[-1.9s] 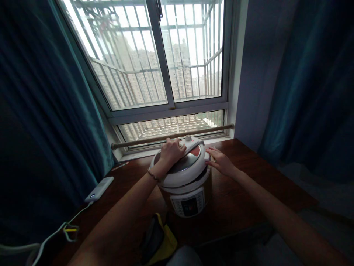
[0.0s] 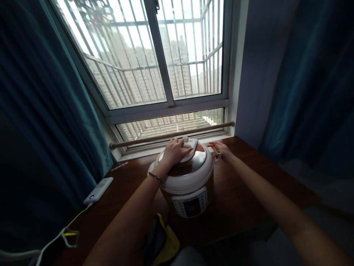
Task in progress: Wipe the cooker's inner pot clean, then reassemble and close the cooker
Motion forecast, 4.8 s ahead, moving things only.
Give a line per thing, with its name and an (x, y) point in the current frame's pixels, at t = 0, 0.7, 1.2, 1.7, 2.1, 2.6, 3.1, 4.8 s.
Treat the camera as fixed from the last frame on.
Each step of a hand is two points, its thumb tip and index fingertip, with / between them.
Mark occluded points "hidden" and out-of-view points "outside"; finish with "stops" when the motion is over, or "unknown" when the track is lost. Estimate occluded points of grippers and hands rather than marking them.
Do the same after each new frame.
yellow and gray cleaning cloth: (162, 239) (162, 239) (162, 239) (162, 239) (162, 239) (165, 244) (234, 213) (258, 190)
left hand: (192, 149)/(184, 146) (189, 145)/(178, 142) (153, 160)/(156, 166) (152, 163)/(155, 167) (148, 168)/(151, 170) (162, 251)/(159, 244) (220, 207)/(227, 198) (226, 261)/outside

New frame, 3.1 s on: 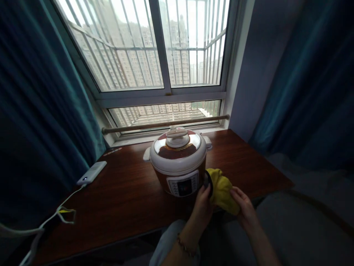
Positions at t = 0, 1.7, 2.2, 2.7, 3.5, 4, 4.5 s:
white and brown electric pressure cooker: (180, 177) (180, 177) (180, 177) (180, 177) (181, 177) (189, 165) (189, 164)
shiny cooker lid with white rim and handle: (178, 148) (178, 148) (178, 148) (178, 148) (178, 148) (186, 140) (187, 140)
yellow and gray cleaning cloth: (221, 191) (243, 175) (242, 178) (247, 175) stops
left hand: (210, 185)/(215, 179) (210, 228)/(211, 233) unknown
right hand: (231, 190)/(227, 189) (242, 180)/(240, 179) (233, 183)/(234, 176) (239, 189)/(238, 187) (205, 133)/(201, 135) (198, 123)/(197, 126) (205, 127)/(202, 128)

